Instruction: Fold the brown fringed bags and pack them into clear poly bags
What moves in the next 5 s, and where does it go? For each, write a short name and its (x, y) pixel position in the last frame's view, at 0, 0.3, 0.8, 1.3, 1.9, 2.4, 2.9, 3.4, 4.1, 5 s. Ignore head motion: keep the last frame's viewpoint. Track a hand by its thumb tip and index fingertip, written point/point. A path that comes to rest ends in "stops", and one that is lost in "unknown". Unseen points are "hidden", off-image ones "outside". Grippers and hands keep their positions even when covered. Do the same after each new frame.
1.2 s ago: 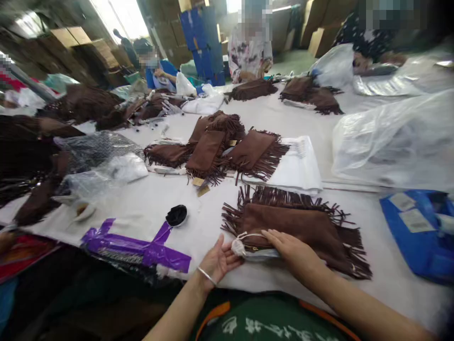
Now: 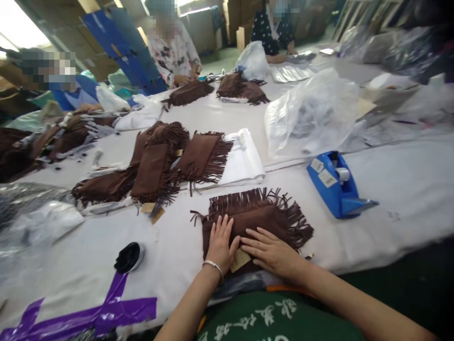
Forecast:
brown fringed bag with hang tag: (254, 232) (257, 236) (259, 236) (254, 234) (254, 232) (255, 232) (246, 238) (246, 236) (244, 231) (242, 238)
left hand: (237, 238)/(235, 220) (224, 231)/(228, 224) (215, 215)/(208, 206) (271, 257)/(270, 230) (281, 254)/(297, 239) (289, 264)/(304, 254) (211, 236)/(212, 225) (197, 236)/(194, 227) (210, 199)/(219, 212) (240, 262)/(241, 234)
right hand: (257, 261)/(241, 247) (272, 242)/(262, 224) (270, 243)/(262, 224) (279, 243)/(270, 225) (324, 254)/(290, 259) (325, 209)/(290, 202) (254, 239)/(254, 214) (264, 271)/(249, 257) (258, 189)/(251, 201) (261, 249)/(245, 235)

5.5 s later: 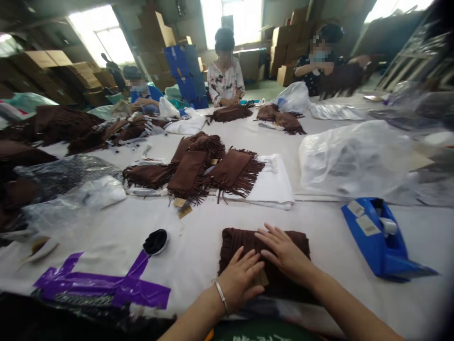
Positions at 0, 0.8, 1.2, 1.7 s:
left hand: (266, 293)/(270, 268) (205, 222)/(206, 214) (231, 241)/(241, 233) (238, 251)/(247, 245)
right hand: (266, 253)/(258, 235) (264, 268)/(256, 246) (263, 267)/(256, 246) (264, 227)/(256, 221)

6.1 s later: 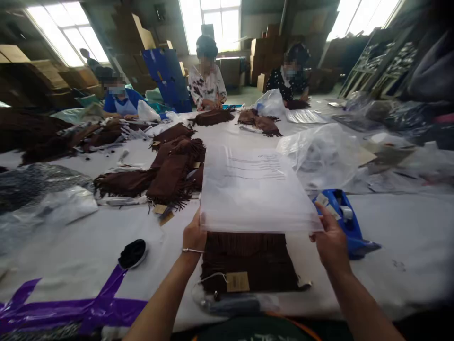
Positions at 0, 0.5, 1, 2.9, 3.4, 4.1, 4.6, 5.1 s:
brown fringed bag with hang tag: (247, 263) (247, 263) (250, 265) (264, 269) (235, 230) (233, 235) (234, 228) (238, 223)
clear poly bag: (254, 188) (261, 199) (246, 211) (256, 258) (233, 229) (233, 248) (234, 245) (237, 249)
left hand: (204, 215)/(203, 207) (233, 208)/(232, 208) (211, 227)/(215, 227) (178, 266)/(187, 264) (163, 257)/(167, 255) (280, 288)/(284, 285) unknown
right hand: (311, 219)/(317, 205) (290, 228)/(285, 226) (280, 230)/(275, 235) unknown

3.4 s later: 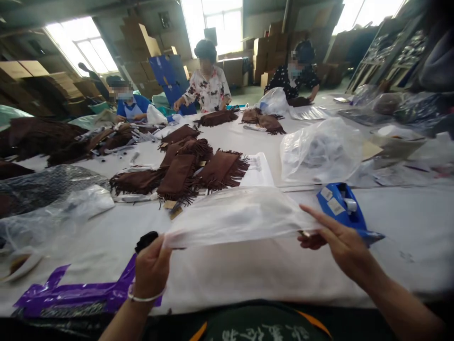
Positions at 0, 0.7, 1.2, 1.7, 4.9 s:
brown fringed bag with hang tag: (240, 220) (239, 227) (240, 221) (243, 217) (249, 223)
clear poly bag: (238, 218) (238, 238) (240, 236) (243, 239) (258, 195)
left hand: (176, 237)/(179, 237) (283, 272)/(287, 270) unknown
right hand: (315, 223)/(305, 206) (295, 267)/(287, 255) (300, 274)/(292, 256) (297, 275)/(289, 258) (315, 148)/(310, 143)

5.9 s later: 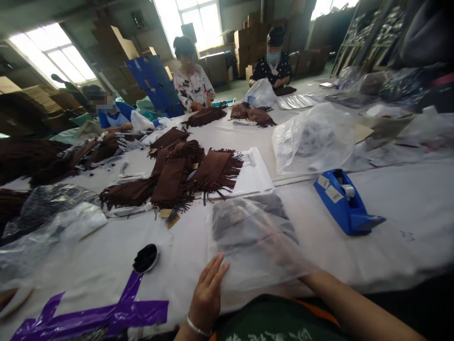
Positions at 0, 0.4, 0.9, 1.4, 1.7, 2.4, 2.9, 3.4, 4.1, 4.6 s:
brown fringed bag with hang tag: (252, 223) (252, 223) (252, 223) (249, 244) (253, 245) (243, 244) (244, 244) (255, 245) stops
small clear plastic packet: (261, 232) (257, 226) (257, 226) (254, 230) (257, 229) (257, 227) (256, 228) (255, 229) (250, 229) (249, 229)
piece of clear tape: hidden hidden hidden hidden hidden hidden (366, 206) (326, 216) (270, 230) hidden
left hand: (211, 283)/(227, 265) (216, 299)/(238, 283) (216, 302)/(225, 285) (201, 258)/(200, 258) (238, 246)/(236, 241) (246, 245)/(242, 245) (245, 245)/(241, 245) (244, 245)/(242, 247) stops
right hand: (264, 247)/(259, 230) (316, 313)/(296, 306) (316, 269)/(299, 260) (295, 246)/(294, 252) (293, 242)/(296, 254) (384, 209)/(373, 210) (390, 208)/(388, 199) unknown

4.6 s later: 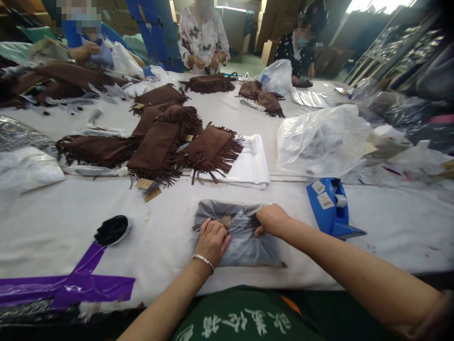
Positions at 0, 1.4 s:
left hand: (229, 236)/(228, 239) (239, 252)/(243, 253)

